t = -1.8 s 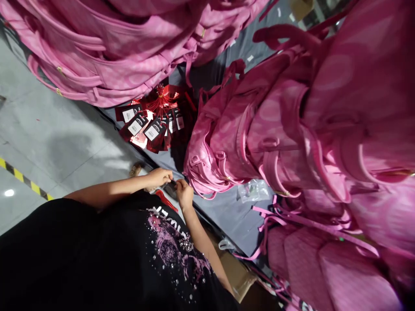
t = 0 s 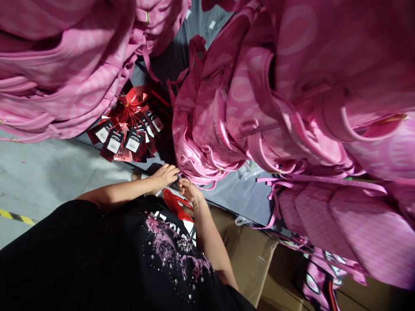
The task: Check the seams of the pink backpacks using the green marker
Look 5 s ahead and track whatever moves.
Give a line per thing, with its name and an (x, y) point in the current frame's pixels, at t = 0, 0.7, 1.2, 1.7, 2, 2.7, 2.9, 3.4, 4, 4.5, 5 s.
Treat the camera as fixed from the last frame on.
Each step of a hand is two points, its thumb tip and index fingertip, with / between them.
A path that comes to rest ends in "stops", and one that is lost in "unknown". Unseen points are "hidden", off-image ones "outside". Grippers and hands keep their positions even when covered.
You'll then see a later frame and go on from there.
black and red barcode hang tag: (174, 184) (175, 185) (172, 185) (172, 185) (170, 186) (173, 187) (172, 188) (173, 188) (174, 187) (174, 188) (163, 184)
left hand: (175, 179)/(175, 181) (177, 187)/(176, 185) (177, 181)/(174, 180) (177, 182)/(174, 180) (178, 182)/(175, 179) (177, 182)/(174, 178) (178, 182)/(175, 178) (178, 183)/(174, 179) (179, 184)/(175, 180) (179, 182)/(175, 179) (156, 153)/(153, 151)
right hand: (180, 178)/(178, 182) (181, 177)/(179, 181) (180, 175)/(177, 178) (178, 175)/(176, 178) (178, 175)/(176, 177) (178, 175)/(176, 176) (177, 176)/(176, 176) (176, 176)/(174, 176) (177, 175)/(175, 175) (178, 174)/(176, 175) (172, 174)/(173, 179)

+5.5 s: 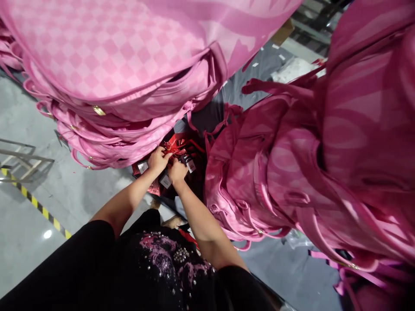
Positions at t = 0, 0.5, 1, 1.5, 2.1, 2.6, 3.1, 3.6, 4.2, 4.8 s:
black and red barcode hang tag: hidden (176, 186) (185, 202) (191, 211) (199, 215) (193, 219) (197, 216) (201, 218) (202, 220) (202, 223)
left hand: (170, 154)/(165, 151) (170, 150)/(166, 147) (193, 204)/(193, 207) (190, 204)/(196, 207) (206, 213)/(210, 213) (201, 207)/(204, 204) (207, 215)/(211, 219) (208, 213)/(211, 216) (205, 215)/(206, 218) (205, 215)/(206, 218)
right hand: (167, 160)/(170, 160) (177, 184)/(176, 187) (196, 214)/(192, 217) (214, 217)/(214, 210) (220, 219)/(221, 222) (228, 220)/(228, 221) (217, 216)/(212, 215) (217, 217)/(213, 218) (214, 217)/(211, 221) (214, 217)/(212, 221)

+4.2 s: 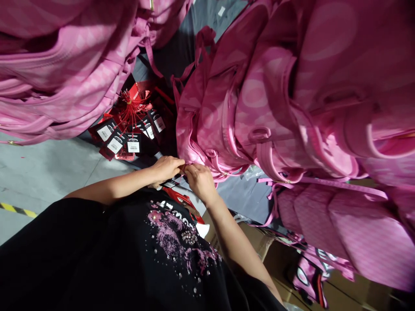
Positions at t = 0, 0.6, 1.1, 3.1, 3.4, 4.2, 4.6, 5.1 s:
black and red barcode hang tag: (176, 175) (177, 177) (178, 176) hidden (177, 164) stops
black and red barcode hang tag: hidden hidden hidden hidden hidden hidden (156, 154) (161, 165)
left hand: (179, 169)/(180, 172) (178, 170)/(180, 172) (180, 170)/(181, 171) (165, 105)/(165, 97) (163, 133)/(161, 126) (135, 102)/(129, 93) (129, 99)/(124, 91) (166, 156)/(169, 160)

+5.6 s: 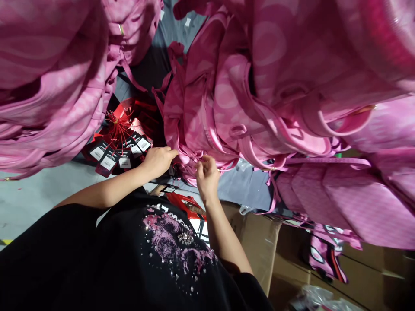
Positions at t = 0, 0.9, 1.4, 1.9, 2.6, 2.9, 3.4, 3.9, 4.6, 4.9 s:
black and red barcode hang tag: (165, 168) (178, 177) (187, 173) (188, 173) (189, 173) (189, 173) (180, 173) stops
left hand: (173, 155)/(176, 156) (191, 166)/(195, 158) (191, 164)/(197, 165) (204, 167)/(206, 173) (192, 161)/(194, 163) (193, 160)/(194, 163) (187, 159)/(191, 158) stops
right hand: (200, 164)/(200, 157) (209, 171)/(207, 173) (203, 168)/(212, 175) unknown

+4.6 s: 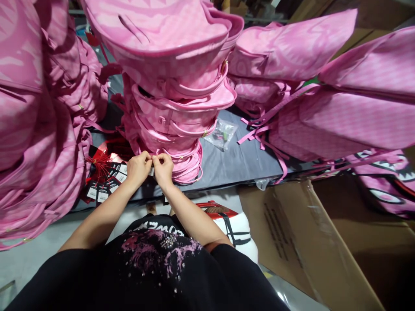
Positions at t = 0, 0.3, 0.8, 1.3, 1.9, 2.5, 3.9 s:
black and red barcode hang tag: hidden hidden hidden hidden hidden (115, 170) (146, 152)
left hand: (150, 161)/(153, 160) (151, 162)/(154, 161) (150, 163)/(154, 162) (122, 165)/(123, 161) (101, 161)/(98, 163) (108, 155)/(109, 151) (149, 138)/(151, 126)
right hand: (155, 156)/(155, 161) (156, 157)/(157, 161) (156, 158)/(156, 162) (151, 165)/(155, 159) (106, 163)/(109, 161) (119, 160)/(119, 164) (170, 119)/(172, 119)

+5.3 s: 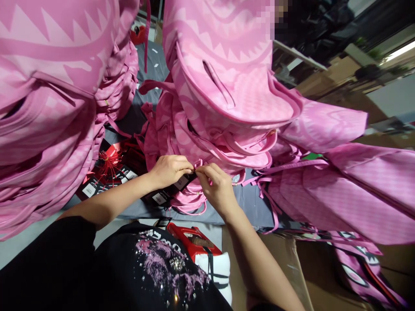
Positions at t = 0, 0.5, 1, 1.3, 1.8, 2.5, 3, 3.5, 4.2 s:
black and red barcode hang tag: (181, 182) (182, 181) (186, 182) (186, 181) (187, 179) (187, 177) (187, 180) (186, 179) (173, 171)
left hand: (191, 170)/(193, 171) (186, 170)/(188, 173) (185, 172)/(189, 176) (187, 173)/(191, 173) (192, 173)/(194, 171) (191, 172)/(193, 171) (192, 173)/(194, 171) (190, 172)/(192, 171) (112, 163)/(104, 159)
right hand: (198, 171)/(194, 173) (196, 174)/(191, 178) (197, 172)/(193, 175) (197, 172)/(194, 176) (197, 172)/(196, 174) (198, 172)/(197, 171) (196, 173)/(199, 169) (193, 171)/(200, 168) (139, 161)/(138, 156)

